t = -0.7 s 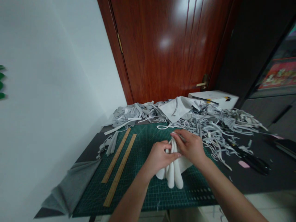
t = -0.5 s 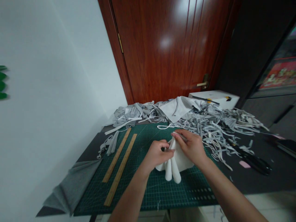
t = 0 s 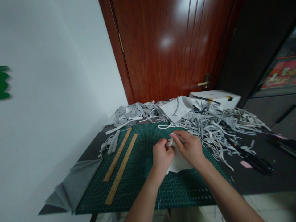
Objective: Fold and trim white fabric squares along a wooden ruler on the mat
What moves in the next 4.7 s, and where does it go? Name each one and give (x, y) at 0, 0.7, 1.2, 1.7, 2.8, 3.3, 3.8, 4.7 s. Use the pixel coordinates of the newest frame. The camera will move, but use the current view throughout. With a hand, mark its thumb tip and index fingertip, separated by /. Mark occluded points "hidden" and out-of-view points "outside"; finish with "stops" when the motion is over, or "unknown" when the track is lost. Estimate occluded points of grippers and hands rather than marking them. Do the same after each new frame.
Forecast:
white fabric square: (178, 161) (176, 158) (176, 159) (173, 161) (188, 179) (187, 179) (187, 174) (182, 177)
left hand: (169, 148)/(168, 150) (173, 146)/(171, 149) (172, 149)/(171, 151) (171, 147)/(165, 151) (181, 154)/(185, 152) (183, 163)/(182, 160) (197, 181)/(186, 167) (172, 165)/(175, 166)
right hand: (173, 136)/(171, 134) (181, 134)/(180, 135) (181, 136)/(180, 137) (179, 138)/(178, 139) (179, 131)/(179, 137) (184, 131)/(182, 138) (186, 130)/(183, 137) (183, 131)/(181, 139)

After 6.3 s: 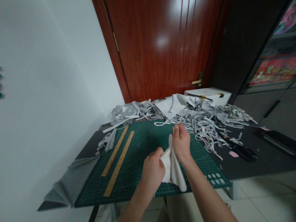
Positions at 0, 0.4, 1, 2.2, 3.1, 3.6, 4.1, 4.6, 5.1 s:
white fabric square: (173, 166) (173, 167) (175, 169) (173, 161) (173, 161) (173, 161) (170, 163) (168, 165) (168, 180)
left hand: (156, 164)/(163, 162) (159, 161)/(162, 160) (163, 161)/(174, 159) (174, 163)/(172, 158) (168, 162)/(168, 163) (168, 161)/(169, 164) (162, 160)/(165, 161) (158, 160)/(159, 164) (155, 165)/(156, 170)
right hand: (175, 126)/(173, 133) (176, 126)/(174, 132) (177, 126)/(175, 133) (177, 126)/(175, 133) (178, 126)/(175, 133) (178, 126)/(176, 132) (177, 127)/(175, 133) (181, 132)/(178, 137) (173, 142)/(174, 145)

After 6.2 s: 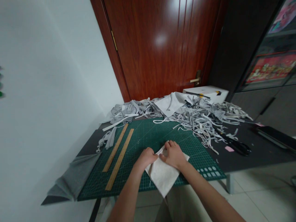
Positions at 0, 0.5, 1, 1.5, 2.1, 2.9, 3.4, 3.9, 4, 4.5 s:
left hand: (156, 156)/(155, 160) (157, 159)/(154, 161) (155, 162)/(154, 163) (153, 164)/(152, 166) (155, 159)/(153, 164) (153, 163)/(148, 165) (145, 165)/(146, 166) (141, 164)/(145, 161) (140, 162)/(146, 159) (151, 173)/(157, 164)
right hand: (162, 154)/(166, 148) (159, 157)/(165, 147) (158, 157)/(165, 146) (159, 157)/(165, 146) (158, 157)/(165, 146) (159, 157)/(163, 148) (156, 160)/(163, 148) (153, 158)/(161, 148) (152, 157)/(161, 149) (153, 155)/(161, 149)

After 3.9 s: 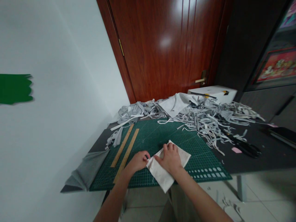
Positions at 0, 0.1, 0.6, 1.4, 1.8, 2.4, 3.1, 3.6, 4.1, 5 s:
white fabric square: (166, 170) (166, 169) (167, 170) (168, 167) (168, 166) (166, 165) (161, 168) (81, 179) (87, 179) (86, 183)
left hand: (145, 161)/(149, 159) (144, 159)/(150, 156) (155, 170)/(160, 162) (161, 155)/(162, 154) (169, 161)/(171, 148) (155, 153)/(155, 153) (150, 157)/(149, 163) (67, 169)/(71, 176) (77, 171)/(80, 177) (75, 179)/(76, 184)
right hand: (156, 156)/(164, 147) (156, 155)/(164, 147) (157, 153)/(164, 148) (167, 155)/(168, 143) (170, 152)/(168, 143) (169, 152)/(169, 143) (163, 147)/(169, 149) (92, 154)/(96, 152) (94, 157)/(93, 157) (84, 164)/(84, 163)

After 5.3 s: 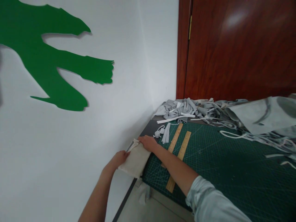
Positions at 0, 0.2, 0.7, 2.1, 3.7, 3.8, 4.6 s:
left hand: (129, 152)/(127, 159) (131, 152)/(127, 159) (127, 154)/(123, 152) (144, 154)/(146, 146) (147, 147)/(146, 140) (147, 147)/(146, 141) (144, 147)/(138, 140)
right hand: (142, 142)/(139, 141) (143, 140)/(141, 139) (141, 139)/(148, 137) (146, 143)/(145, 142) unknown

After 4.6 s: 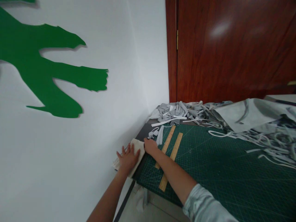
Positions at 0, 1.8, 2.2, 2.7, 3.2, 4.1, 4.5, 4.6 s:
left hand: (138, 150)/(132, 144) (128, 150)/(125, 154) (137, 150)/(139, 145) (140, 155)/(143, 150) (132, 178)/(135, 166) (126, 178)/(135, 169) (125, 186)/(129, 184) (124, 187)/(125, 188)

